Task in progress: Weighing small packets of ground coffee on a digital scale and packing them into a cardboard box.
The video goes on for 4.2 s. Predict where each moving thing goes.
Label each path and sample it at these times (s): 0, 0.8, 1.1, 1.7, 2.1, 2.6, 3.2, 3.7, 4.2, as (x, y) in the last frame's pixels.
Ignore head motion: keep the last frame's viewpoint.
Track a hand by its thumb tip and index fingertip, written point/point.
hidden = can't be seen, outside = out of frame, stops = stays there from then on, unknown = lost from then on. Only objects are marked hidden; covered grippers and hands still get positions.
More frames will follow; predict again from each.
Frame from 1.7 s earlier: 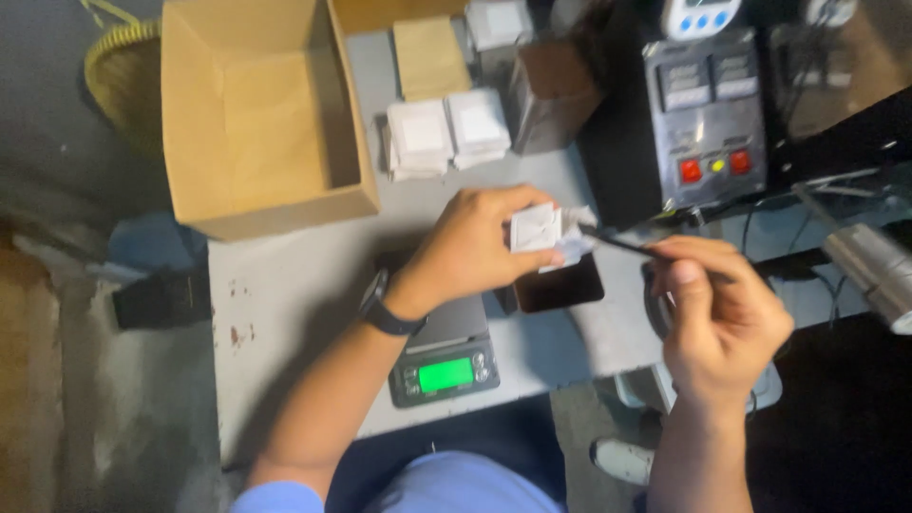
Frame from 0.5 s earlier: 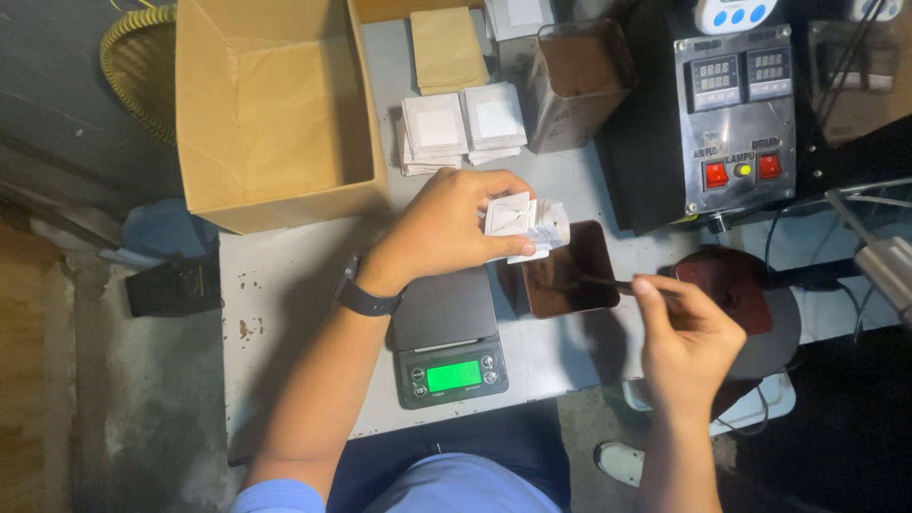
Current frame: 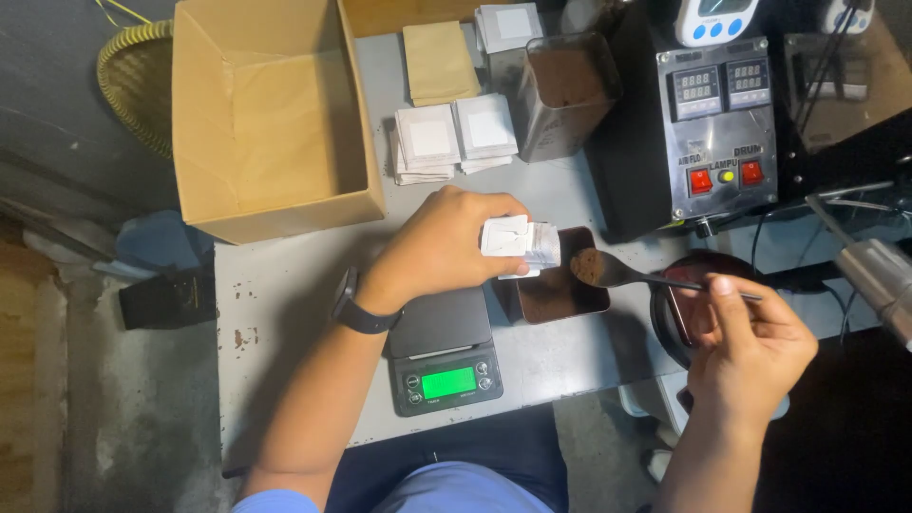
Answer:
white drip coffee filter bag: (520, 245) (549, 237) (552, 233) (499, 248) (419, 296) stops
long black spoon: (658, 281) (658, 260) (700, 274) (588, 285) (558, 298) (557, 298) (554, 302) (557, 303) (562, 303)
left hand: (520, 269)/(521, 238) (556, 260)/(554, 220) (550, 261)/(548, 214) (499, 271)/(492, 222) (425, 316)/(425, 278) (428, 328)/(429, 287) (429, 338)/(425, 267) (428, 335)/(422, 267) (426, 314)/(419, 275)
right hand: (718, 276)/(715, 277) (728, 292)/(728, 290) (766, 305)/(759, 299) (620, 278)/(625, 278) (597, 286)/(614, 270) (597, 303)/(619, 281) (604, 312)/(626, 285) (608, 314)/(629, 287) (614, 320)/(651, 294)

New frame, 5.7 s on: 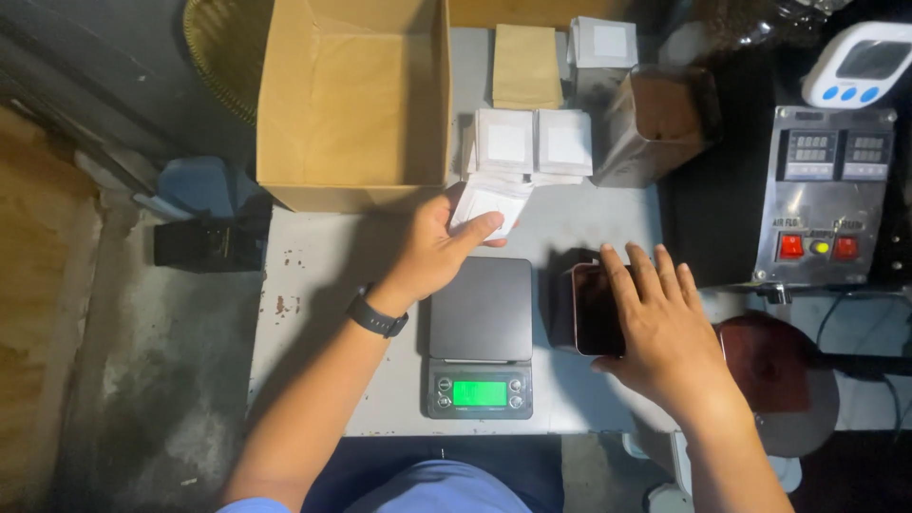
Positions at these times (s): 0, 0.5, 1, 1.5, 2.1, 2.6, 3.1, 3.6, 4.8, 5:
white drip coffee filter bag: (489, 207) (471, 202) (465, 203) (473, 204) (503, 238) (565, 262) (560, 266) (577, 278) (491, 260) (491, 273)
long black spoon: hidden (644, 321) (644, 321) (644, 321) (644, 321) (669, 338) (702, 335) (800, 338) (709, 329) (684, 326)
black digital scale with green display: (480, 338) (480, 338) (473, 330) (476, 297) stops
dark red square tin of ground coffee: (606, 306) (614, 284) stops
left hand: (495, 218)/(505, 197) (476, 212)/(480, 205) (472, 212)/(479, 204) (478, 217)/(477, 212) (517, 257)/(514, 231) (568, 288)/(572, 244) (542, 282)/(564, 253) (577, 305)/(581, 246) (494, 279)/(488, 246) (493, 294)/(492, 256)
right hand: (596, 370)/(607, 247) (540, 388)/(565, 266) (459, 414)/(454, 332) (471, 381)/(461, 293) (652, 364)/(687, 364) (672, 318)/(671, 308) (697, 325)/(692, 320) (805, 336)/(785, 335) (763, 332)/(752, 328) (741, 328)/(734, 325)

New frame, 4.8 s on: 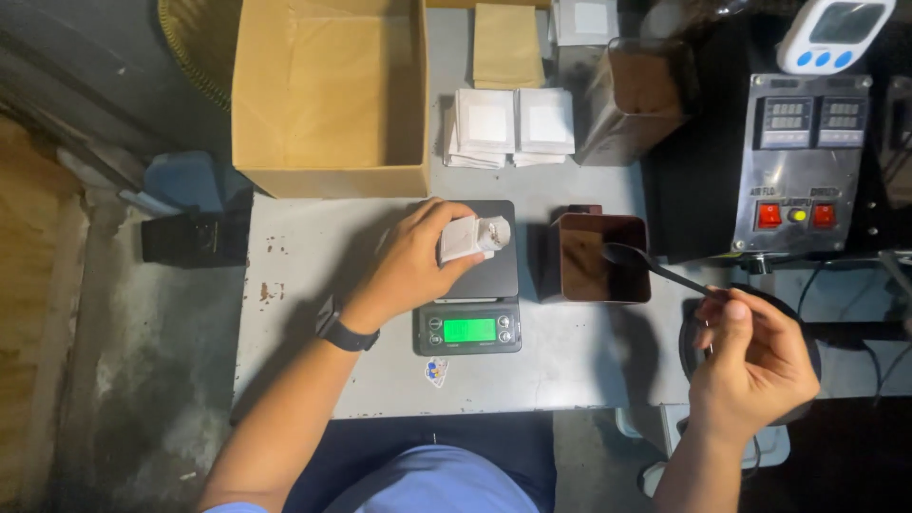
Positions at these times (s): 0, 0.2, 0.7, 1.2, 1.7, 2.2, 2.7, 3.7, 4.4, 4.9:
white drip coffee filter bag: (475, 238) (475, 251) (479, 260) (480, 260) (478, 254) (508, 242) (563, 239) (476, 241) (465, 257) (464, 257)
long black spoon: (670, 275) (653, 275) (646, 274) (649, 275) (637, 276) (650, 275) (721, 269) (677, 279) (638, 282) (628, 279)
left hand: (478, 256)/(470, 223) (478, 273)/(476, 234) (485, 296)/(480, 225) (487, 298)/(484, 226) (484, 273)/(484, 234) (505, 253)/(505, 215) (561, 264)/(557, 219) (479, 262)/(470, 226) (468, 286)/(463, 227) (472, 292)/(466, 227)
right hand: (744, 299)/(733, 295) (722, 295)/(715, 293) (712, 295)/(707, 292) (715, 296)/(709, 293) (683, 291)/(683, 288) (708, 284)/(702, 286) (805, 283)/(791, 294) (738, 305)/(735, 299) (697, 300)/(696, 295) (688, 297)/(687, 293)

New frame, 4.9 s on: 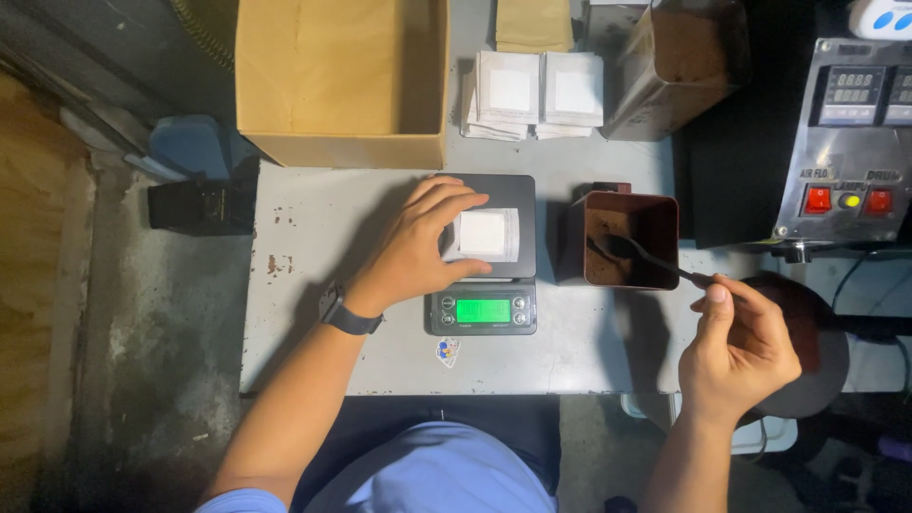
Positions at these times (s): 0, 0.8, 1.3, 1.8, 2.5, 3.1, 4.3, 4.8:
white drip coffee filter bag: (483, 234) (483, 234) (479, 217) (468, 201) (477, 192) (476, 192) (476, 201) (483, 219)
left hand: (489, 271)/(486, 203) (488, 268)/(485, 205) (476, 232)/(473, 190) (443, 201)/(476, 197) (464, 213)/(464, 194) (472, 226)/(456, 218) (470, 232)/(435, 239) (478, 238)/(433, 247)
right hand: (723, 284)/(721, 280) (643, 287)/(685, 261) (651, 279)/(688, 261) (591, 298)/(611, 280) (480, 198)/(482, 188) (480, 224)/(484, 216) (480, 222)/(476, 212) (492, 211)/(493, 221)

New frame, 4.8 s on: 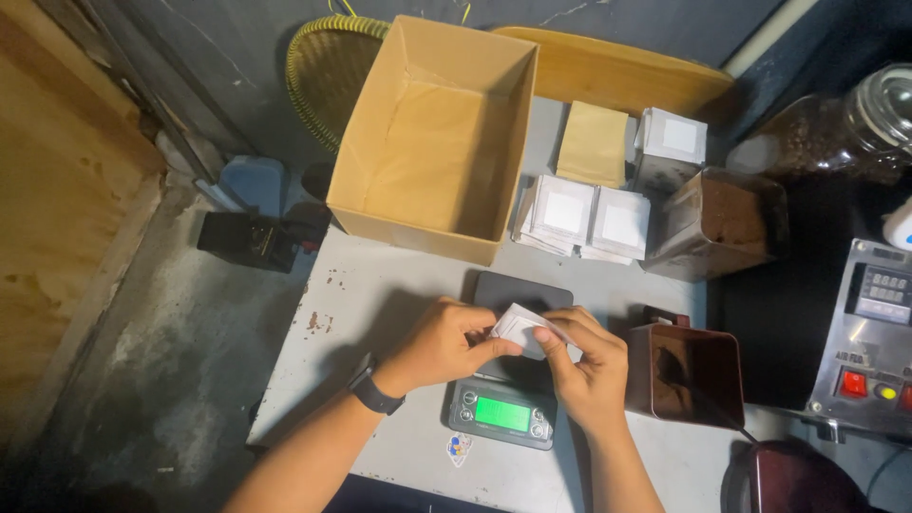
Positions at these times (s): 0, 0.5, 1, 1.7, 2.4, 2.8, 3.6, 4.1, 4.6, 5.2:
white drip coffee filter bag: (527, 332) (531, 312) (530, 312) (510, 332) (495, 352) (474, 260) (425, 64) stops
left hand: (519, 348)/(474, 347) (511, 331)/(503, 335) (516, 345)/(473, 344) (511, 345)/(461, 350) (516, 356)/(511, 351) (467, 260)/(461, 255) (410, 60)/(410, 53) (408, 57)/(419, 46) (429, 45)/(427, 24) (545, 214)/(549, 226)
right hand: (538, 329)/(535, 336) (524, 335)/(520, 333) (531, 333)/(523, 328) (504, 361)/(524, 375) (489, 377)/(511, 386) (499, 374)/(512, 349) (518, 339)/(531, 313) (515, 339)/(529, 313) (516, 339)/(529, 312) (521, 341)/(530, 321)

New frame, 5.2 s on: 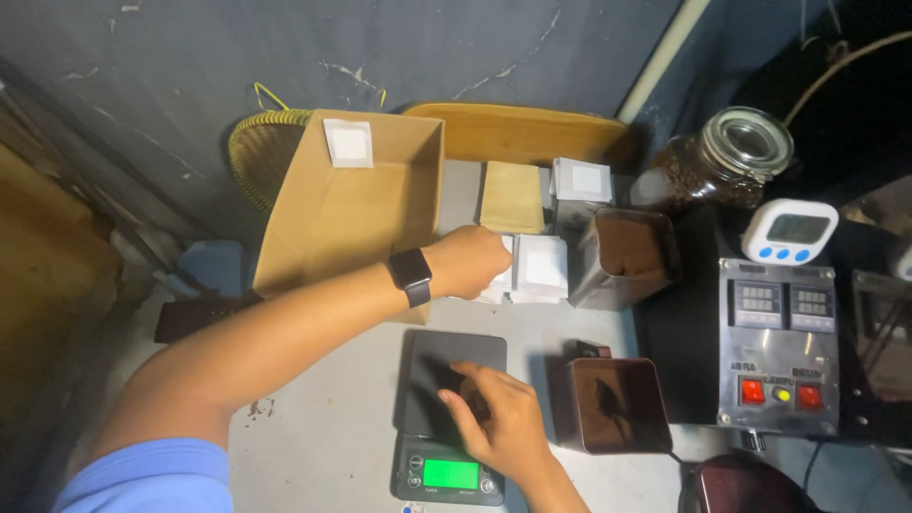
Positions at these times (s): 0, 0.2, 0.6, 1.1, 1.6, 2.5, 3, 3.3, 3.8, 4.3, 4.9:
white drip coffee filter bag: (499, 262) (499, 259) (497, 259) (501, 323) (489, 340) (375, 276) (414, 313) (455, 340) (489, 372) (494, 387) (520, 404)
white drip coffee filter bag: hidden hidden hidden hidden (505, 339) (471, 262) (481, 255) stops
left hand: (469, 265)/(473, 276) (474, 279)/(467, 275) (461, 262)/(463, 272) (497, 348)/(500, 356) (474, 343)/(479, 341) (353, 283)/(358, 279) (408, 316)/(406, 312) (460, 357)/(462, 357) (496, 397)/(495, 387) (502, 419)/(498, 413) (494, 427)/(484, 436)
right hand: (444, 393)/(452, 372) (443, 395)/(451, 375) (458, 384)/(465, 368) (493, 363)/(497, 330) (502, 356)/(487, 341) (491, 280)/(493, 259) (454, 337)/(454, 314) (464, 372)/(466, 351) (486, 413)/(490, 386) (506, 422)/(497, 407) (527, 423)/(535, 443)

